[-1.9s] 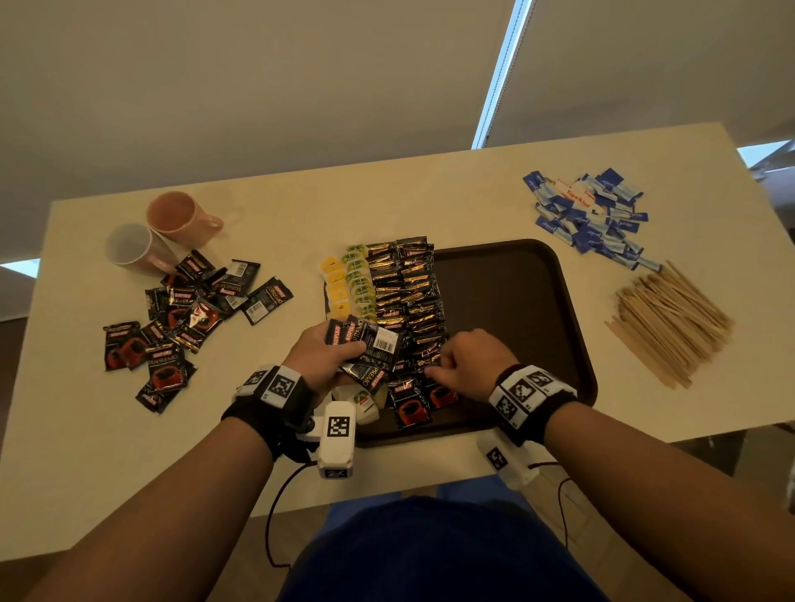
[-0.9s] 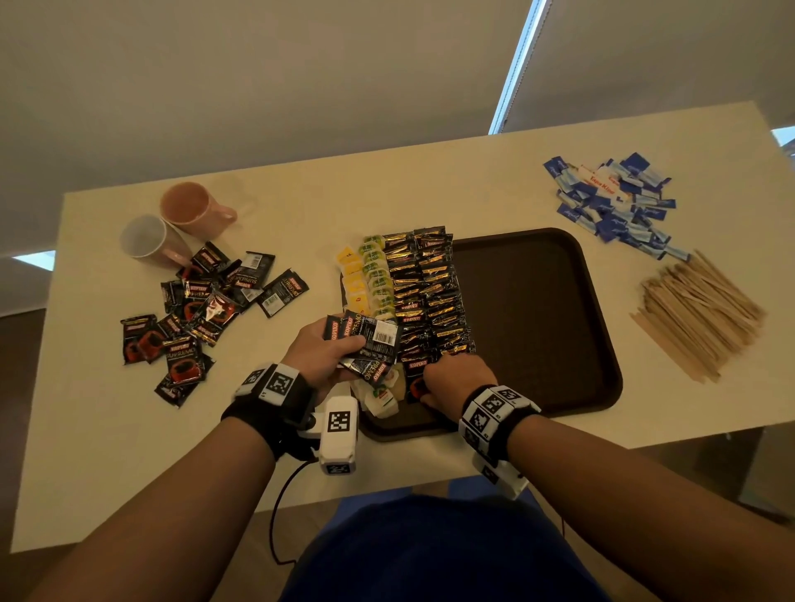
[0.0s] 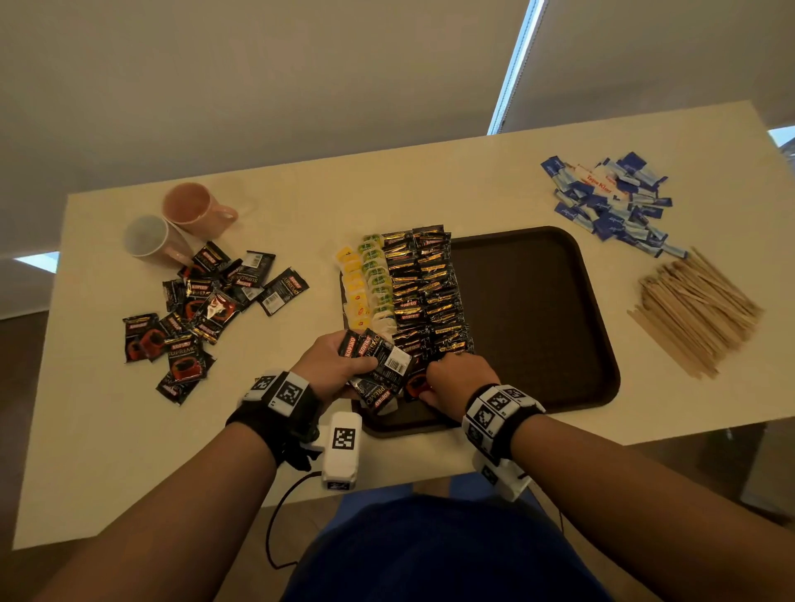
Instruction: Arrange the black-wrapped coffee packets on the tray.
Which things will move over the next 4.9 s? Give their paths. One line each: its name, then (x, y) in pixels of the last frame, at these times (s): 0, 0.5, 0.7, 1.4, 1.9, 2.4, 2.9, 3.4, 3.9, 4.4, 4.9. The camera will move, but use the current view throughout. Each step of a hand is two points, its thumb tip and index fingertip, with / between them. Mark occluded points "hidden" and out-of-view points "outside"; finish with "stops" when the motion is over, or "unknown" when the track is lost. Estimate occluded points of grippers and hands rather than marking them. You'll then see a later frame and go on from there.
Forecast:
small bunch of black coffee packets: (376, 366) (377, 360) (375, 361) (372, 351) (368, 352) (377, 354) (379, 361) (382, 351) (377, 344) stops
black coffee packet with red cup: hidden (403, 349) (399, 353) (426, 377) (417, 383) (425, 399) stops
black coffee packet with red cup: hidden hidden hidden hidden hidden (381, 337) (407, 337) (438, 334) (464, 328) (468, 374) (463, 390)
left hand: (373, 364)/(374, 342) (388, 355)/(381, 333) (391, 349)/(384, 335) (366, 360)/(378, 328) (363, 359)/(375, 328) (379, 354)/(379, 322) (384, 345)/(387, 321) (398, 343)/(388, 316) (391, 336)/(383, 316) stops
right hand: (419, 388)/(436, 384) (403, 347)/(401, 324) (393, 375)/(393, 331) (440, 375)/(436, 369) (429, 379)/(437, 383) (404, 341)/(406, 327) (416, 334)/(419, 329) (447, 327)/(437, 317) (461, 326)/(456, 325) (472, 371)/(466, 366) (470, 388)/(482, 385)

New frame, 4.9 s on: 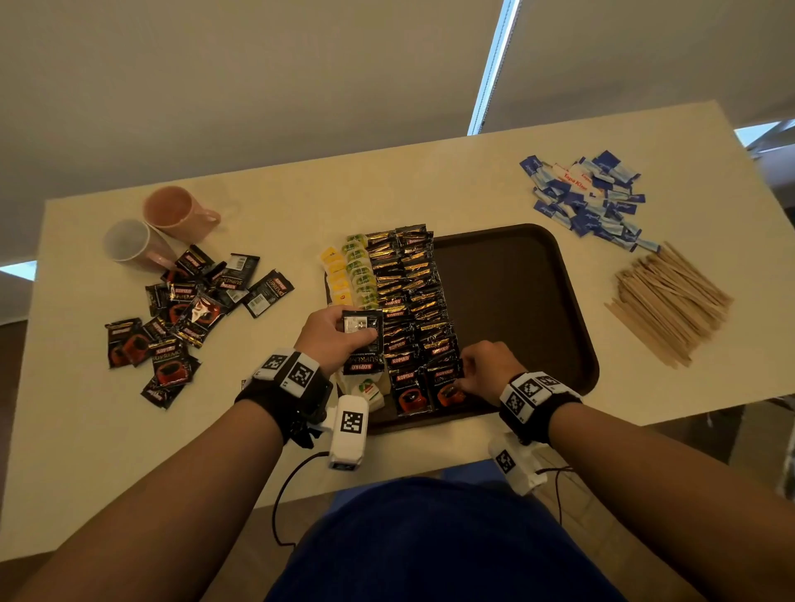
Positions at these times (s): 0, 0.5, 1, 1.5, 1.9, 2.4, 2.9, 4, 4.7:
small bunch of black coffee packets: (363, 341) (359, 340) (373, 342) (395, 339) (399, 349) (408, 392) (410, 394) (413, 386) hidden
left hand: (375, 333)/(370, 316) (371, 331)/(363, 315) (375, 336)/(374, 314) (374, 363)/(396, 339) (387, 332)/(386, 317) (395, 386)/(382, 384) (404, 407)/(394, 414) (412, 392)/(394, 395) (228, 353)/(226, 356)
right hand: (455, 383)/(466, 380) (448, 375)/(462, 372) (423, 328)/(433, 333) (410, 322)/(411, 330) (412, 336)/(413, 339) (422, 387)/(423, 385) (437, 385)/(459, 385) (446, 376)/(461, 373) (340, 316)/(346, 317)

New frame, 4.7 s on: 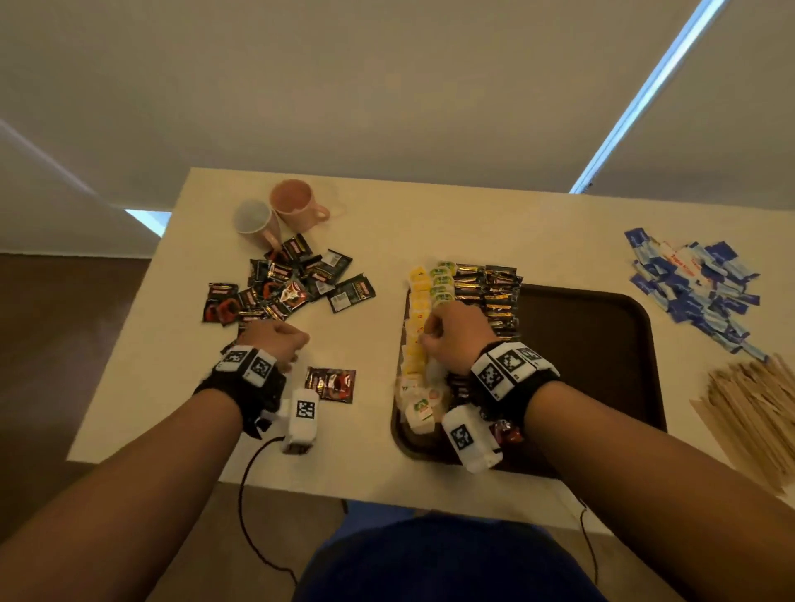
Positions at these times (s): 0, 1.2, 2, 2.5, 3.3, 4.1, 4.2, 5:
large bunch of black coffee packets: (283, 285) (286, 281) (299, 277) (317, 258) (457, 278) (453, 266) (455, 265) (439, 271)
black coffee packet with red cup: hidden hidden hidden hidden (497, 293) (523, 277) (528, 278) (539, 295)
left hand: (308, 338)/(304, 341) (291, 299)/(261, 277) (298, 279)/(280, 265) (310, 253)/(300, 240) (452, 274)/(449, 263) (449, 265)/(447, 260) (453, 264)/(450, 258) (436, 270)/(435, 260)
right hand: (422, 334)/(426, 337) (300, 275)/(311, 270) (314, 287)/(322, 279) (334, 272)/(342, 261) (480, 290)/(496, 280) (531, 278)/(524, 276) (535, 279)/(533, 277) (548, 299)/(554, 294)

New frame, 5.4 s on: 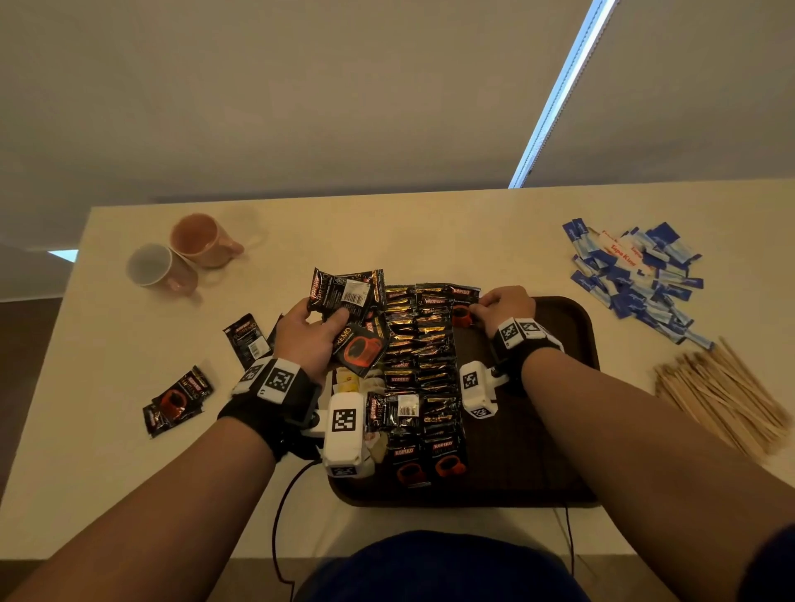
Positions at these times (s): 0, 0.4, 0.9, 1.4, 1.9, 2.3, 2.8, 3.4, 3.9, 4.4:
large bunch of black coffee packets: (352, 313) (347, 312) (329, 328) (332, 322) (349, 312) (350, 310) (349, 313) (348, 315) (365, 318) (361, 332)
black coffee packet with red cup: (395, 411) (395, 411) (378, 415) (399, 353) (475, 307) (469, 314) (469, 314) (467, 320) (466, 330) (466, 330)
left hand: (345, 311)/(342, 300) (342, 311)/(339, 299) (325, 326)/(321, 315) (328, 322)/(322, 308) (345, 311)/(342, 299) (347, 309)/(342, 298) (345, 312)/(340, 302) (345, 313)/(340, 304) (362, 317)/(357, 308) (359, 331)/(355, 319)
right hand: (471, 304)/(477, 308) (428, 323)/(434, 321) (386, 432)/(376, 386) (411, 366)/(396, 351) (477, 306)/(490, 293) (467, 312)/(489, 301) (475, 305)/(485, 294) (479, 312)/(488, 299) (465, 292)/(466, 291) (477, 291)/(479, 284)

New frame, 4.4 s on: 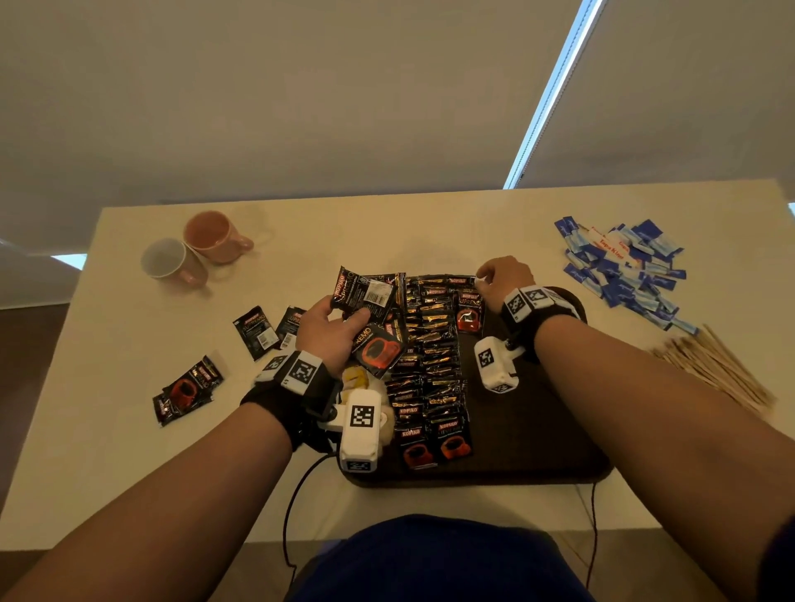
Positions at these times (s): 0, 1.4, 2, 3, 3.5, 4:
large bunch of black coffee packets: (371, 314) (387, 305) (381, 304) (406, 306) (417, 291) (415, 290)
black coffee packet with red cup: (468, 314) (485, 321) (474, 316) (470, 317) hidden hidden
black coffee packet with red cup: hidden hidden hidden (414, 340) (422, 327) (434, 323)
left hand: (369, 313)/(365, 302) (384, 304)/(382, 292) (379, 301)/(374, 293) (404, 303)/(401, 290) (415, 291)/(412, 283) (413, 292)/(407, 284)
right hand: (478, 280)/(479, 275) (497, 322)/(498, 306) (482, 310)/(489, 297) (432, 265)/(437, 271) (418, 330)/(437, 311) (441, 324)/(439, 307)

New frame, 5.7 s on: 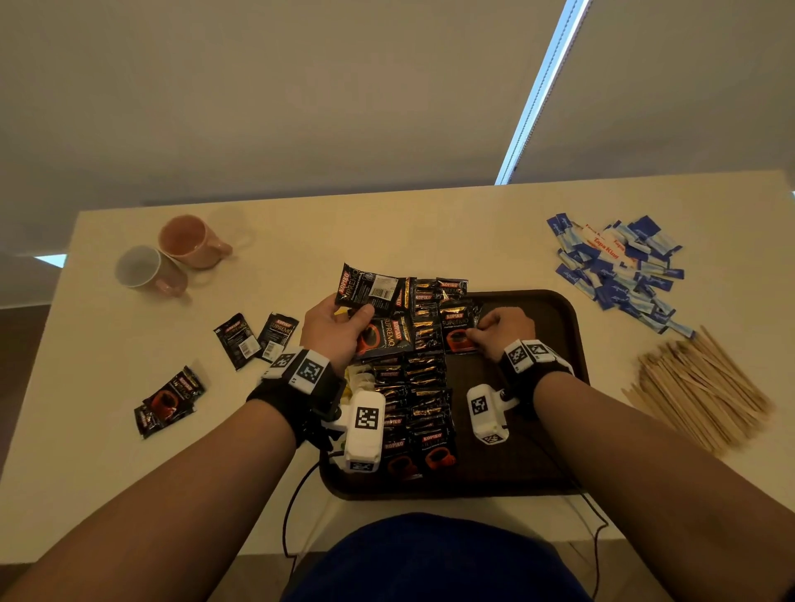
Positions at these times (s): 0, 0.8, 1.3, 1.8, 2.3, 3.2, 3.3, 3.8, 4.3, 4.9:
large bunch of black coffee packets: (376, 309) (384, 323) (386, 344) (368, 334) (369, 332) (380, 350) (383, 356) (376, 378) (355, 362) (373, 349)
black coffee packet with red cup: hidden (382, 301) (421, 289) (460, 336) (464, 340) (458, 348) (457, 349) (453, 354) stops
black coffee packet with red cup: hidden hidden (389, 322) (368, 313) (369, 312) (381, 323) (389, 326) (396, 302) (389, 312) (382, 296)
left hand: (370, 307)/(366, 298) (376, 321)/(375, 307) (380, 334)/(378, 330) (359, 325)/(356, 321) (358, 324)/(355, 319) (373, 335)/(370, 332) (378, 339)/(374, 335) (373, 349)/(369, 347) (348, 336)/(345, 332) (369, 318)/(361, 306)
right hand: (467, 328)/(476, 331) (417, 285)/(423, 268) (436, 289)/(427, 265) (469, 320)/(457, 326) (472, 329)/(475, 321) (393, 326)/(394, 292) (388, 332)/(384, 301) (421, 312)/(424, 305) (396, 287)/(396, 281) (374, 312)/(384, 319)

